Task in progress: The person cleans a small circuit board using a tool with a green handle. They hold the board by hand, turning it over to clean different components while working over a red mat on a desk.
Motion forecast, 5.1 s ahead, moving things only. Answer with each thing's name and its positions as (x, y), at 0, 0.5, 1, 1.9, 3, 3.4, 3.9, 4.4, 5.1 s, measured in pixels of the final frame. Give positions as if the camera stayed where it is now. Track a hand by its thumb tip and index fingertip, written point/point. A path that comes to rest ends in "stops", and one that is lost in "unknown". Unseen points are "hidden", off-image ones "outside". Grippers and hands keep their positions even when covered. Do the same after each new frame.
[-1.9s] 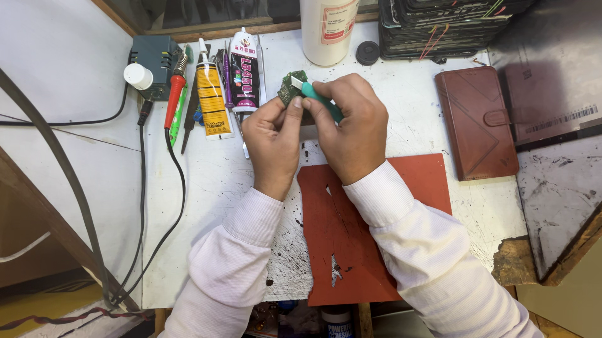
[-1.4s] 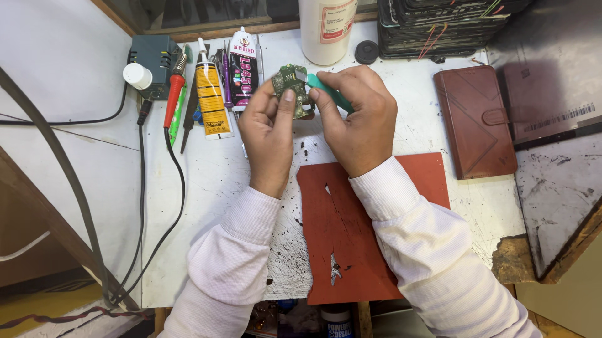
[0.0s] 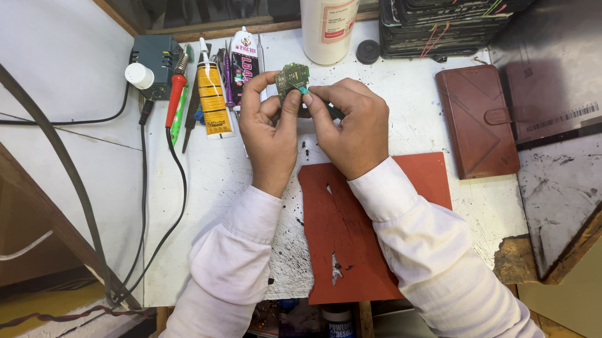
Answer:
left hand: (297, 93)/(279, 75) (293, 92)/(276, 73) (296, 95)/(286, 81) (295, 94)/(289, 87) (294, 95)/(288, 94) (295, 95)/(289, 94) (295, 96)/(289, 95) (291, 91)/(285, 82) (297, 93)/(292, 84)

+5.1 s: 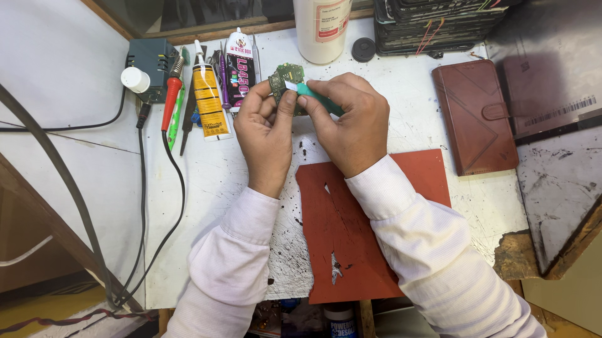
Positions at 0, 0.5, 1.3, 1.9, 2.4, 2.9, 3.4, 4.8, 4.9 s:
left hand: (291, 94)/(287, 85) (292, 94)/(287, 85) (293, 94)/(288, 88) (297, 97)/(292, 94) (296, 96)/(289, 98) stops
right hand: (303, 99)/(310, 84) (303, 98)/(311, 85) (305, 99)/(311, 89) (309, 100)/(315, 92) stops

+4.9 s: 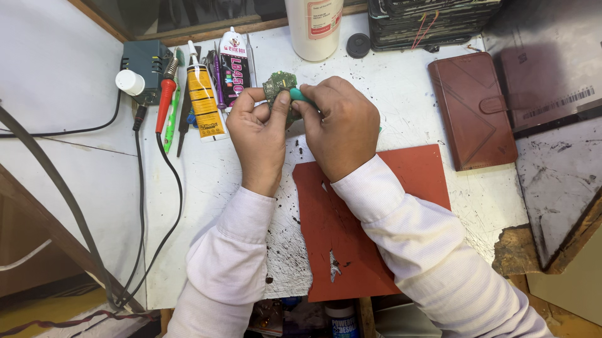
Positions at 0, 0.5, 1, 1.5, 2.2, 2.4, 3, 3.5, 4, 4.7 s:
left hand: (285, 95)/(280, 97) (283, 94)/(278, 93) (284, 94)/(279, 85) (285, 96)/(278, 82) (283, 95)/(277, 90) (285, 95)/(282, 92) (281, 99)/(277, 85) (282, 99)/(278, 91) (279, 98)/(274, 89) (276, 97)/(269, 84)
right hand: (298, 103)/(304, 92) (303, 91)/(309, 79) (298, 97)/(304, 87) (299, 101)/(306, 91) (296, 102)/(303, 93) (291, 101)/(303, 98) (291, 102)/(301, 94) (292, 105)/(303, 94) (292, 98)/(301, 83) (291, 104)/(294, 89)

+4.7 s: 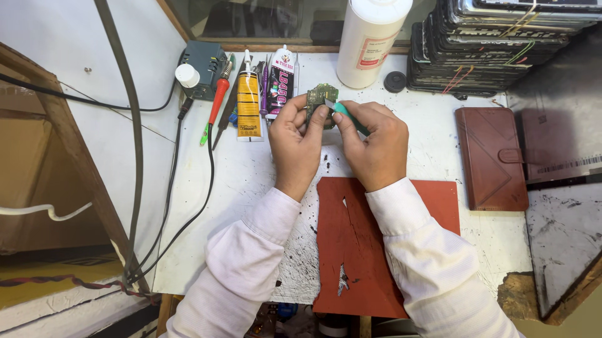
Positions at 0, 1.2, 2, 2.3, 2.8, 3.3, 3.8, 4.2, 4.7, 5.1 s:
small green circuit board: (321, 103) (320, 104) (319, 104) (320, 104) (320, 106) (320, 109) (318, 107) (318, 104) (294, 95) (308, 96)
green-handled blade tool: (356, 122) (355, 120) (356, 121) (358, 122) (358, 121) (358, 122) (358, 120) (368, 115) (355, 144) (383, 119)
left hand: (325, 108)/(320, 96) (325, 107)/(318, 106) (325, 105)/(318, 87) (325, 105)/(320, 83) (332, 110)/(326, 96) (334, 111)/(326, 102) (331, 107)/(324, 104) (326, 105)/(321, 96) (297, 97)/(294, 85) (309, 101)/(306, 88)
right hand: (339, 116)/(343, 104) (339, 112)/(344, 100) (339, 115)/(344, 106) (341, 115)/(346, 106) (343, 114)/(347, 104) (340, 114)/(345, 105) (340, 113)/(345, 103) (356, 102)/(352, 102) (359, 106)/(344, 125) (399, 85)/(375, 102)

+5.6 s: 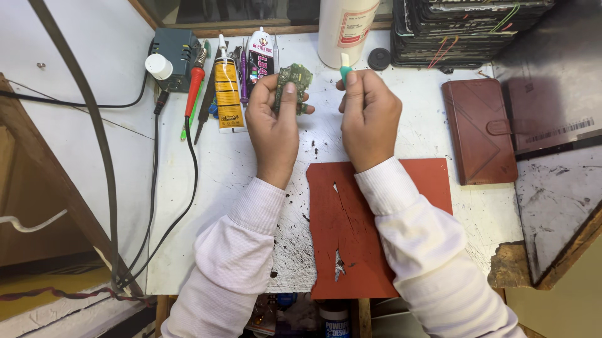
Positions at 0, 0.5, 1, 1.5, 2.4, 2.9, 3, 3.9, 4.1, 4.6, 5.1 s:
small green circuit board: (292, 87) (302, 88) (303, 89) (303, 90) (302, 91) (302, 91) (301, 90) (302, 91) (298, 96) (302, 93) (294, 99)
green-handled blade tool: (350, 89) (338, 101) (340, 99) (340, 101) (339, 105) (338, 106) (338, 106) (335, 104) (357, 87) (355, 97) (338, 105)
left hand: (291, 85)/(292, 79) (298, 86)/(297, 71) (304, 88)/(300, 72) (308, 91)/(300, 73) (309, 90)/(301, 85) (309, 89)/(301, 85) (309, 90)/(301, 86) (309, 89)/(300, 87) (306, 91)/(298, 91) (309, 90)/(301, 86) (299, 92)/(293, 87)
right hand: (353, 71)/(343, 90) (318, 97)/(324, 78) (320, 95)/(327, 78) unknown

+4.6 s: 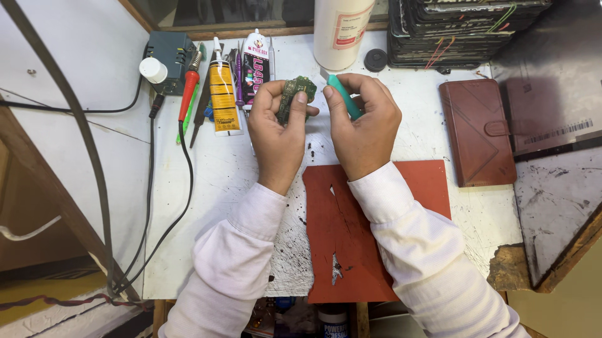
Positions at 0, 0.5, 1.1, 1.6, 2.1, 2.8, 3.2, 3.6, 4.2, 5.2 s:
small green circuit board: (295, 97) (287, 103) (308, 101) (321, 96) (323, 87) (331, 88) (331, 89) (330, 90) (329, 88) (326, 119)
green-handled blade tool: (348, 100) (332, 108) (348, 107) (364, 116) (366, 111) (373, 111) (373, 112) (371, 113) (371, 110) (352, 108)
left hand: (302, 93)/(294, 89) (293, 96)/(287, 91) (288, 93)/(294, 89) (282, 93)/(285, 87) (284, 88)/(288, 93) (238, 87)/(278, 108) (204, 146)/(279, 160) (209, 146)/(282, 163) (272, 84)/(287, 86) (280, 85)/(282, 96)
right hand: (327, 84)/(338, 78) (313, 98)/(323, 93) (320, 100)/(326, 97) (336, 92)/(339, 92) (344, 85)/(345, 90) (350, 85)/(350, 92) (350, 86)/(349, 92) (349, 87)/(348, 94) (348, 86)/(346, 91) (333, 112)/(341, 113)

